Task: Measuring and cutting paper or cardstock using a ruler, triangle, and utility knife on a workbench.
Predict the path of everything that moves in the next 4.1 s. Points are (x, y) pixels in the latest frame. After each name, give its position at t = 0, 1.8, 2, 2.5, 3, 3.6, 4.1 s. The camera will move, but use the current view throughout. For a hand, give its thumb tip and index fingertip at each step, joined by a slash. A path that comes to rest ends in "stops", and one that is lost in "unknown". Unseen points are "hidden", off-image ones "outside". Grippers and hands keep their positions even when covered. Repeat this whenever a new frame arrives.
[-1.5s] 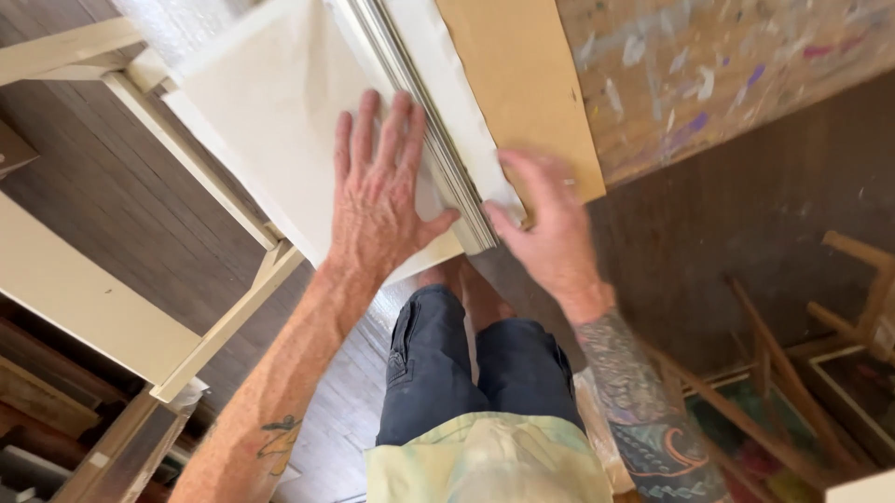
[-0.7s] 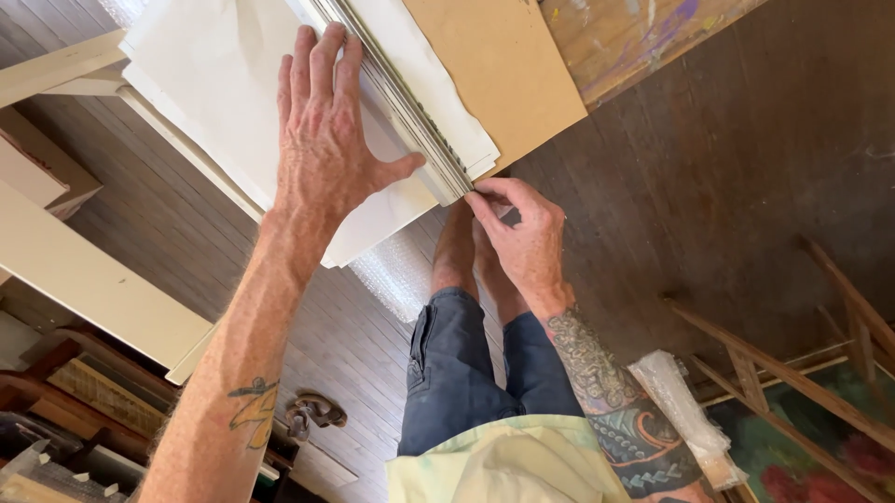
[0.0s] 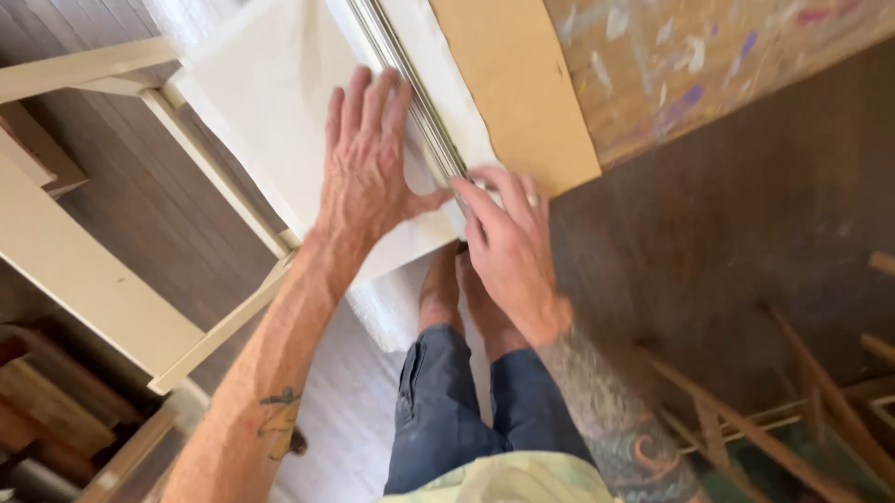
long metal ruler: (408, 105) (411, 56) (393, 54) (372, 26) (381, 29) (398, 44) (396, 51)
left hand: (459, 190)/(407, 81) outside (191, 77)/(175, 32) (419, 140)/(380, 29) (442, 158)/(375, 18) (458, 157)/(392, 11) (460, 157)/(394, 17)
right hand: (478, 207)/(452, 184) (439, 181)/(429, 147) (424, 178)/(416, 145) (432, 178)/(420, 140) (453, 183)/(501, 145) (483, 225)/(501, 220) (475, 230)/(489, 226)

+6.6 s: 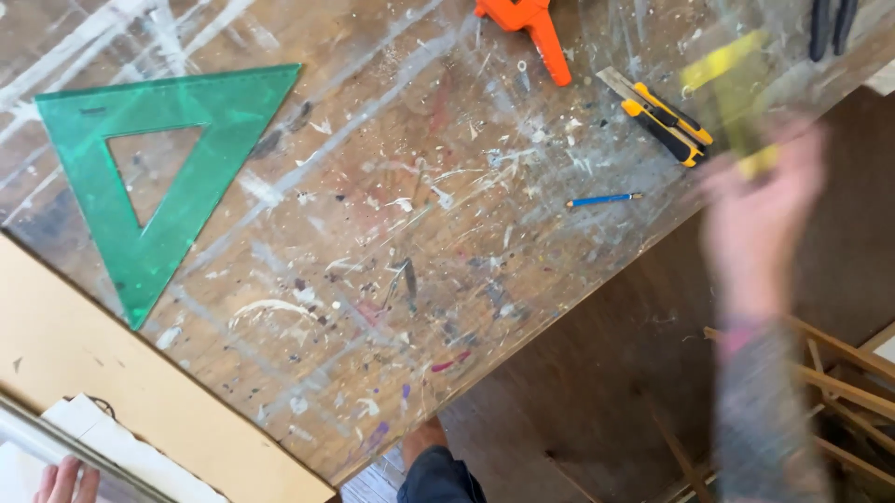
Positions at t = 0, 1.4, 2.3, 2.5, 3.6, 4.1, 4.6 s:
long metal ruler: (63, 454) (105, 454) (150, 499) (150, 499) (77, 473) (85, 469) (75, 464)
yellow and black utility knife: (736, 101) outside outside outside (373, 287) stops
left hand: (86, 476)/(94, 459) outside/(87, 440) outside/(77, 450) outside/(76, 454) outside/(62, 476) outside/(71, 470) outside/(83, 465)
right hand: (718, 176)/(750, 125) outside outside outside (604, 111)/(643, 70) unknown

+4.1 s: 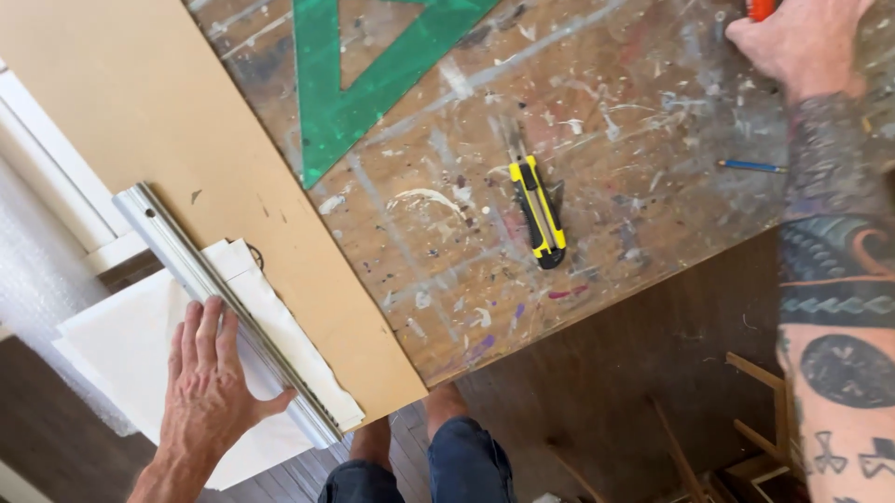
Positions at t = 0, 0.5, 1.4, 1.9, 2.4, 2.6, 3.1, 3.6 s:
orange spring clamp: hidden hidden outside outside (304, 447) (307, 433) (318, 419) (315, 424)
left hand: (292, 400)/(224, 311) (286, 399)/(229, 312) (284, 389)/(213, 299) (285, 382)/(210, 300) (295, 377)/(218, 298) stops

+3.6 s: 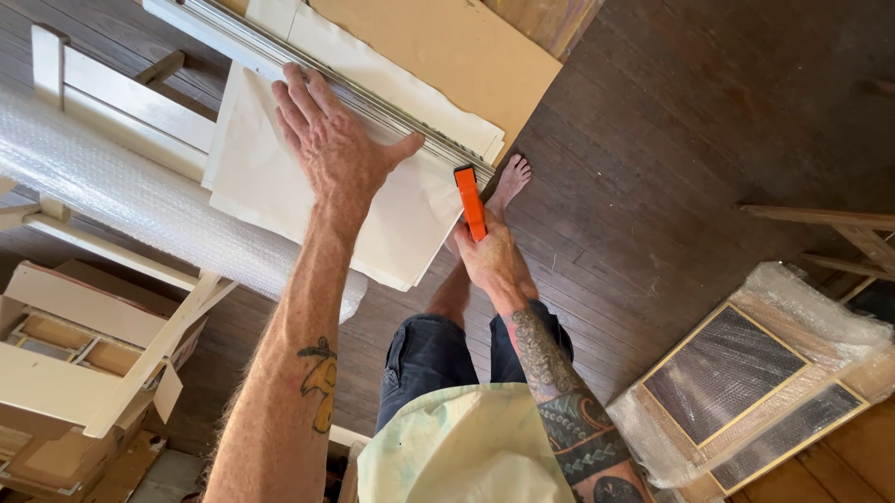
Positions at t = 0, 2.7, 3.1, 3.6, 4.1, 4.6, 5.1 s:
long metal ruler: (319, 84) (398, 127) (350, 97) (316, 78) stops
yellow and black utility knife: hidden (551, 205) (461, 113) (366, 33) (356, 24) (354, 29) (387, 85)
orange spring clamp: (470, 201) (485, 220) stops
left hand: (425, 140)/(304, 73) (430, 147)/(328, 88) (433, 141)/(318, 72) (434, 142)/(307, 68) stops
right hand: (460, 229)/(468, 231) (542, 216)/(522, 178) (446, 135)/(423, 86) (323, 59)/(306, 25) (310, 52)/(297, 22) (311, 54)/(296, 25) (353, 90)/(324, 42)

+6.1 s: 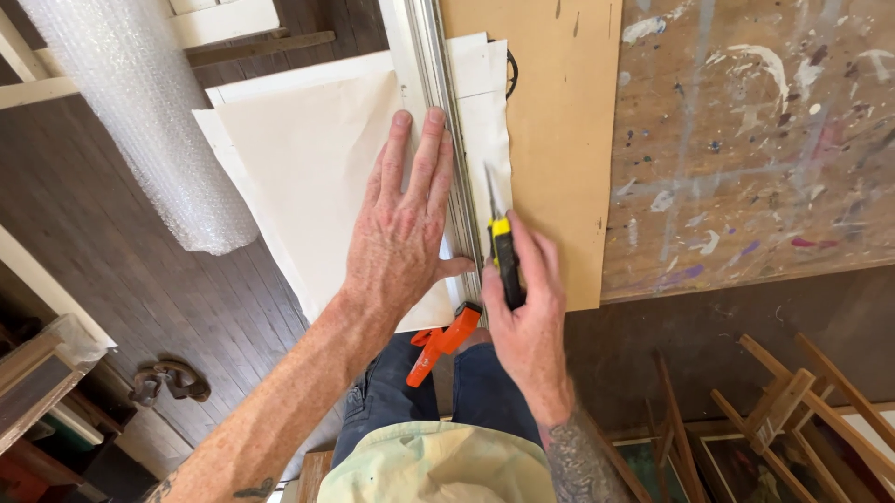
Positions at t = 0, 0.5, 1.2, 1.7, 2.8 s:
long metal ruler: (435, 129) (436, 131) (436, 135) (438, 134) (445, 167)
yellow and black utility knife: (505, 251) (492, 275) (527, 263) (816, 144) (813, 172)
right hand: (490, 268)/(512, 215) (486, 292)/(500, 245) (516, 284)/(538, 238) (834, 156)/(883, 115) outside

